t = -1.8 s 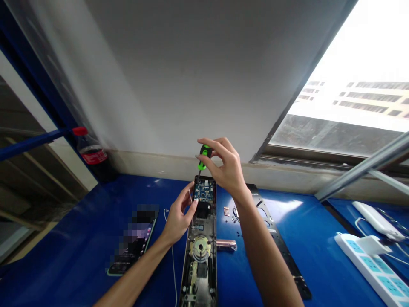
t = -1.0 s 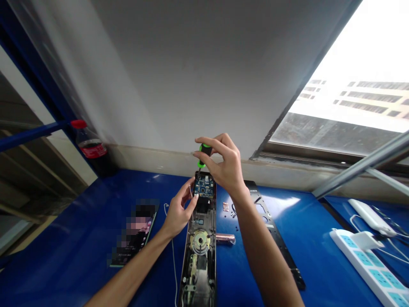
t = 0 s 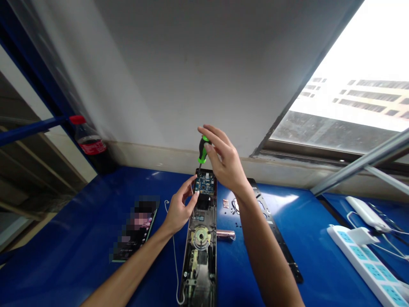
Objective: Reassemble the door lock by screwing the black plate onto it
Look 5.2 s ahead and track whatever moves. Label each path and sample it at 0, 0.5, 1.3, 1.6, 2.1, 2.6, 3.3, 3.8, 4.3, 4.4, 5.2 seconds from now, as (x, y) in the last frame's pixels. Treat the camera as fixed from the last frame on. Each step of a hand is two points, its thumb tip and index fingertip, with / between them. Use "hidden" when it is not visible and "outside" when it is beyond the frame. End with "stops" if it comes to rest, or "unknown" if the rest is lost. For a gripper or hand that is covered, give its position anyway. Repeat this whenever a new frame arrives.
green and black screwdriver: (203, 154) (202, 155) (202, 155) (202, 155) (204, 159) (239, 181) (240, 190) (238, 190) (242, 187) (249, 184) (252, 183)
left hand: (198, 193)/(196, 176) (199, 193)/(195, 176) (198, 193)/(195, 177) (198, 193)/(195, 176) (199, 193)/(195, 176) (204, 200)/(210, 194) (212, 221)/(222, 218) (213, 220)/(223, 218) (212, 217)/(223, 212) (213, 215)/(222, 208) (217, 218)/(221, 215)
right hand: (208, 146)/(196, 130) (203, 148)/(192, 132) (205, 149)/(195, 131) (198, 150)/(194, 137) (204, 157)/(197, 141) (241, 176)/(240, 164) (238, 185)/(236, 180) (236, 186)/(235, 181) (241, 182)/(239, 176) (249, 176)/(247, 168) (255, 167)/(260, 160)

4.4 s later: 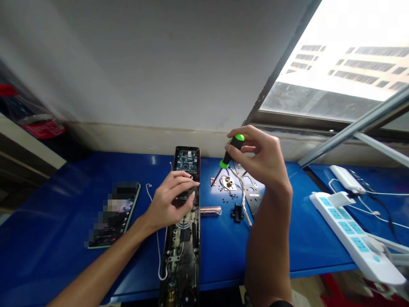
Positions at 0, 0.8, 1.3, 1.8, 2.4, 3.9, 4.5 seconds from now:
green and black screwdriver: (228, 158) (228, 154) (219, 152) (215, 140) (206, 141) (204, 144) (209, 147)
left hand: (192, 195)/(201, 186) (197, 197)/(200, 194) (195, 192)/(196, 190) (187, 181)/(190, 170) stops
right hand: (228, 148)/(227, 140) (232, 134)/(237, 124) (216, 152)/(221, 117) (213, 146)/(221, 115) (202, 148)/(201, 120) (216, 137)/(200, 113) (208, 138)/(207, 123)

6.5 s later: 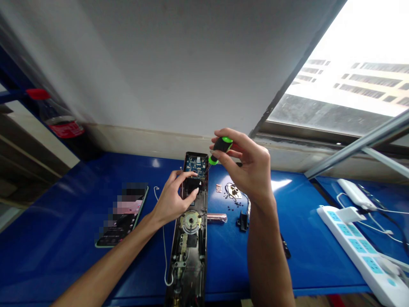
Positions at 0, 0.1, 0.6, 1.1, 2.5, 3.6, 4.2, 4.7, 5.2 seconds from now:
green and black screwdriver: (217, 153) (215, 154) (239, 153) (236, 199) (207, 218) stops
left hand: (196, 189)/(198, 175) (196, 189)/(198, 176) (197, 189)/(196, 172) (210, 217)/(213, 188) (181, 188)/(180, 170) stops
right hand: (217, 153)/(214, 135) (214, 153)/(210, 138) (241, 148)/(257, 120) (236, 206)/(244, 199) (188, 171)/(179, 164) (191, 165)/(185, 162) (190, 168)/(183, 166) (188, 165)/(182, 163) (188, 165)/(183, 167)

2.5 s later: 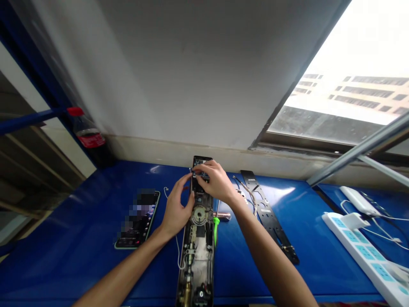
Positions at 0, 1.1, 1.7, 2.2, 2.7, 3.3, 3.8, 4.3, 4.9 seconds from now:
long white connector wire: (177, 241) (177, 241) (177, 241) (177, 241) (177, 241) (177, 241) (177, 227) (180, 222) (186, 220)
left hand: (193, 192)/(193, 175) (194, 192)/(192, 174) (194, 192)/(193, 175) (194, 192)/(194, 176) (194, 193)/(193, 175) (182, 183)/(186, 177) (178, 197)/(179, 200) (180, 190)/(183, 188) (190, 187)/(194, 181)
right hand: (199, 176)/(191, 170) (201, 171)/(196, 169) (200, 174)/(194, 172) (198, 171)/(192, 169) (198, 171)/(193, 173) (200, 174)/(192, 176) (201, 179)/(194, 182) (201, 180)/(193, 178) (198, 182)/(199, 187)

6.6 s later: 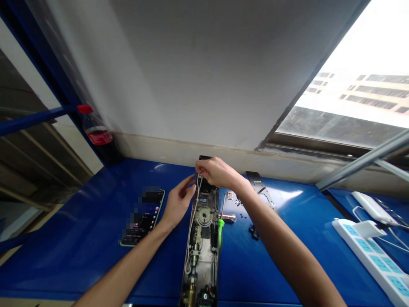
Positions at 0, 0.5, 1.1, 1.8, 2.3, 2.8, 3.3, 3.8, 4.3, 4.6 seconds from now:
long white connector wire: (192, 218) (197, 221) (197, 218) (190, 222) (189, 234) (190, 242) (191, 236) (192, 236) (193, 235) (195, 230)
left hand: (197, 186)/(197, 176) (203, 191)/(197, 176) (195, 185)/(196, 175) (192, 182)/(196, 176) (196, 203)/(195, 183) (194, 229)/(193, 201) (191, 249)/(194, 214) (191, 246)/(194, 213) (193, 225)/(194, 201) (198, 195)/(195, 177)
right hand: (206, 173)/(200, 175) (206, 176)/(199, 176) (204, 177)/(199, 176) (194, 199)/(193, 199) (196, 218)/(187, 212) (200, 231)/(189, 228) (194, 260)/(187, 254) (192, 265)/(184, 267) (194, 265)/(190, 267) (214, 209)/(207, 204)

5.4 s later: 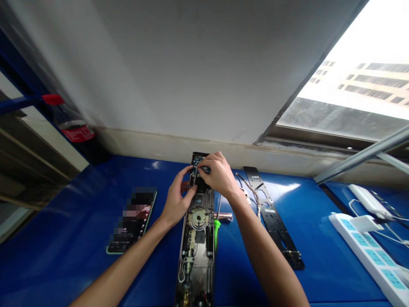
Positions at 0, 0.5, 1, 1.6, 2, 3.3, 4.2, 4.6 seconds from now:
left hand: (196, 186)/(193, 168) (196, 186)/(192, 168) (196, 185)/(192, 168) (196, 184)/(192, 168) (197, 185)/(191, 166) (199, 188)/(187, 164) (201, 169)/(202, 159) (205, 169)/(210, 167)
right hand: (200, 168)/(196, 168) (198, 169)/(194, 169) (198, 169)/(196, 170) (197, 168)/(195, 169) (198, 167)/(196, 171) (199, 167)/(195, 169) (221, 173)/(217, 171) (218, 185)/(215, 181)

